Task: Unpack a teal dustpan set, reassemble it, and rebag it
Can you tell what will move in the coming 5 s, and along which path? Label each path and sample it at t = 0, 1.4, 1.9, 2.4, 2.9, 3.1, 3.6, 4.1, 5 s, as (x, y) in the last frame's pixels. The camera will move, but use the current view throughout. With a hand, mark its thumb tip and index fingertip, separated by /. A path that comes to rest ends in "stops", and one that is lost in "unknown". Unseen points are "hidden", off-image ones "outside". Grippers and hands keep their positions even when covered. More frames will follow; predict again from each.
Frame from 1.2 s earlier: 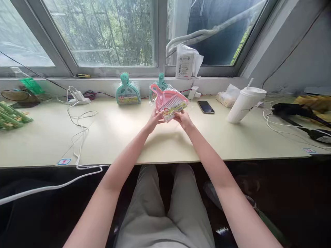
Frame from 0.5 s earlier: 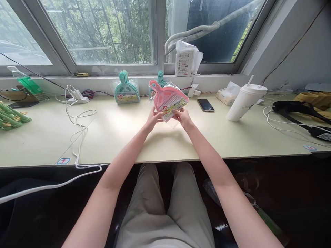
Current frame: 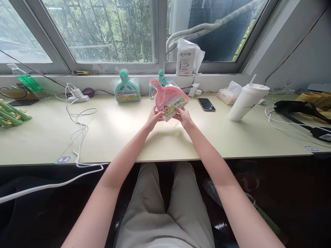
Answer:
bagged pink dustpan set: (170, 100) (171, 100) (170, 99) (170, 99) (170, 99) (171, 99) (170, 101) (162, 101) (158, 103)
left hand: (165, 112)/(162, 105) (165, 113)/(162, 104) (166, 112)/(163, 102) (166, 112)/(163, 102) (165, 113)/(162, 103) (166, 113)/(162, 103) (166, 113)/(162, 104) (156, 109)/(154, 101) (150, 109)/(151, 106)
right hand: (175, 106)/(175, 106) (177, 103)/(176, 106) (172, 110)/(176, 106) (172, 110)/(176, 107) (173, 107)/(175, 106) (174, 107)/(175, 107) (175, 108)/(175, 107) (190, 107)/(190, 104) (184, 109)/(184, 106)

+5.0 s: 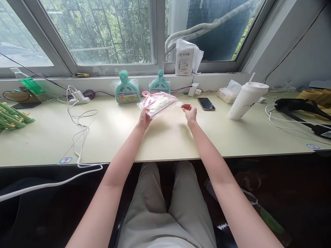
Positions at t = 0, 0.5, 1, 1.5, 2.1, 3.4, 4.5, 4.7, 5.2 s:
bagged pink dustpan set: (158, 103) (160, 104) (164, 105) (165, 106) (165, 104) (125, 94) stops
teal dustpan: (160, 85) (160, 85) (160, 85) (160, 85) (160, 85) (160, 85) (149, 83) (150, 84) (155, 98)
small teal brush with blue bristles: (160, 85) (160, 85) (160, 85) (160, 85) (160, 85) (160, 85) (159, 90) (159, 92) (161, 108)
colorful label card: hidden hidden hidden hidden hidden (157, 95) (157, 98) (157, 100) (162, 116)
clear plastic bag: (160, 85) (160, 85) (160, 85) (160, 85) (160, 85) (160, 85) (157, 91) (158, 93) (160, 109)
left hand: (149, 110)/(151, 106) (151, 110)/(153, 106) (155, 112)/(158, 109) (157, 114)/(159, 109) (155, 111)/(155, 112) (118, 101)/(116, 101) (112, 97)/(107, 94) (124, 97)/(123, 92) (153, 107)/(156, 108)
right hand: (183, 109)/(183, 106) (178, 108)/(178, 102) (179, 104)/(178, 103) (176, 109)/(179, 102) (176, 112)/(178, 108) (137, 98)/(136, 90) (166, 97)/(168, 98) (167, 99)/(168, 99) (173, 109)/(173, 108)

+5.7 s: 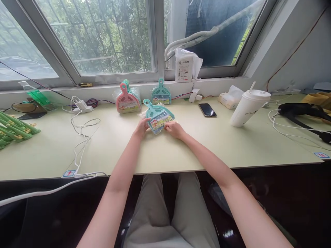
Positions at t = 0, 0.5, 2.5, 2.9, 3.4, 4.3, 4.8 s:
teal dustpan: (159, 117) (162, 114) (157, 117) (170, 114) (165, 122) (156, 116) (161, 131)
small teal brush with blue bristles: (159, 116) (162, 113) (157, 117) (172, 113) (171, 122) (185, 123) (191, 127)
colorful label card: (162, 123) (166, 121) (199, 118) stops
clear plastic bag: (160, 118) (163, 116) (126, 123) stops
left hand: (151, 118)/(152, 115) (153, 116)/(155, 116) (148, 113)/(152, 115) (168, 120)/(166, 114) (162, 117)/(163, 111) (147, 117)/(147, 115) (151, 121)/(151, 123)
right hand: (168, 127)/(164, 131) (169, 119)/(175, 117) (188, 111)/(181, 116) (169, 117)/(170, 115) (170, 115)/(173, 115) (183, 116)/(186, 117) (188, 122)/(191, 121)

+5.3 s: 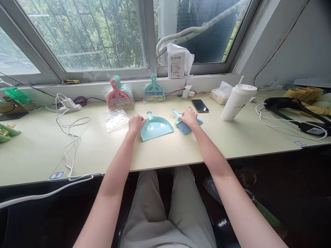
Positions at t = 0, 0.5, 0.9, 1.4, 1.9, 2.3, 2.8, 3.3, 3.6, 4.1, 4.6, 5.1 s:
teal dustpan: (156, 127) (171, 129) (171, 130) (171, 130) (172, 129) (173, 127) (174, 126) (172, 126) (168, 124) (164, 118) (151, 112) (149, 112)
small teal brush with blue bristles: (185, 123) (173, 127) (170, 129) (171, 130) (172, 128) (173, 127) (173, 125) (172, 126) (168, 123) (163, 118) (150, 111) (149, 111)
colorful label card: (192, 114) (192, 114) (192, 114) (192, 114) (192, 114) (192, 114) (192, 114) (192, 114) (192, 114) (192, 114) (169, 123) (170, 122)
left hand: (145, 119)/(144, 123) (160, 124)/(160, 126) (153, 125)/(157, 115) (154, 123)/(158, 120) (153, 124)/(157, 124) (153, 125)/(156, 125) (153, 125)/(156, 126) (152, 122)/(156, 124) (156, 116)/(153, 106) (158, 120)/(159, 116) (145, 114)/(145, 112) (143, 113)/(143, 111)
right hand: (180, 118)/(183, 116) (169, 121)/(171, 119) (165, 121)/(166, 122) (163, 125)/(165, 124) (164, 124)/(165, 123) (164, 124)/(166, 124) (165, 124)/(166, 124) (164, 123)/(166, 122) (163, 118)/(165, 117) (178, 108)/(181, 104) (174, 120)/(169, 119) (173, 119)/(173, 118)

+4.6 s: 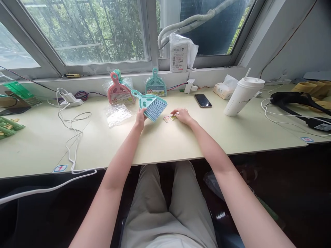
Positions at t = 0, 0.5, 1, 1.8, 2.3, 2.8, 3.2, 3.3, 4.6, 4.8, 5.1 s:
teal dustpan: (152, 107) (150, 107) (151, 107) (154, 109) (159, 108) (157, 108) (157, 105) (159, 106) (161, 105) stops
small teal brush with blue bristles: (152, 106) (150, 106) (150, 106) (153, 108) (157, 106) (155, 106) (156, 104) (157, 105) (158, 103) stops
colorful label card: (170, 118) (172, 117) (165, 119) (177, 102) (160, 111) (159, 112) (160, 108) (161, 110) (164, 109) stops
left hand: (146, 108)/(146, 107) (144, 108)/(144, 105) (145, 108)/(144, 106) (149, 110)/(147, 108) (157, 110)/(154, 109) (155, 113)/(152, 107) (154, 112)/(152, 104) (155, 113)/(152, 104) (157, 113)/(154, 103) (157, 113)/(154, 102) (152, 105)/(154, 104)
right hand: (176, 115)/(171, 115) (175, 114)/(175, 113) (168, 118)/(166, 114) (182, 101)/(181, 101) (160, 112)/(159, 107) (159, 114)/(156, 108) unknown

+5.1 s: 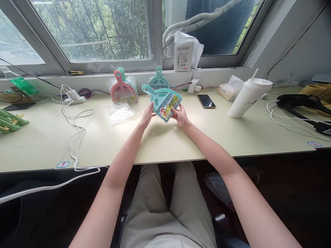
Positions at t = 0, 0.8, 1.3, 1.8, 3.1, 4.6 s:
teal dustpan: (165, 103) (164, 111) (164, 111) (162, 111) (166, 101) (165, 97)
small teal brush with blue bristles: (163, 102) (162, 110) (162, 109) (160, 110) (164, 99) (164, 95)
clear plastic bag: (121, 114) (133, 114) (132, 108) (139, 103) (145, 95) (153, 90)
left hand: (155, 104)/(157, 103) (145, 117)/(146, 117) (137, 112)/(141, 109) (144, 111)/(151, 107) (157, 105)/(157, 101) (157, 105)/(162, 105)
right hand: (170, 106)/(175, 104) (169, 111)/(173, 107) (170, 112)/(173, 108) (167, 112)/(170, 108) (170, 106)/(171, 106) (168, 106)/(170, 104)

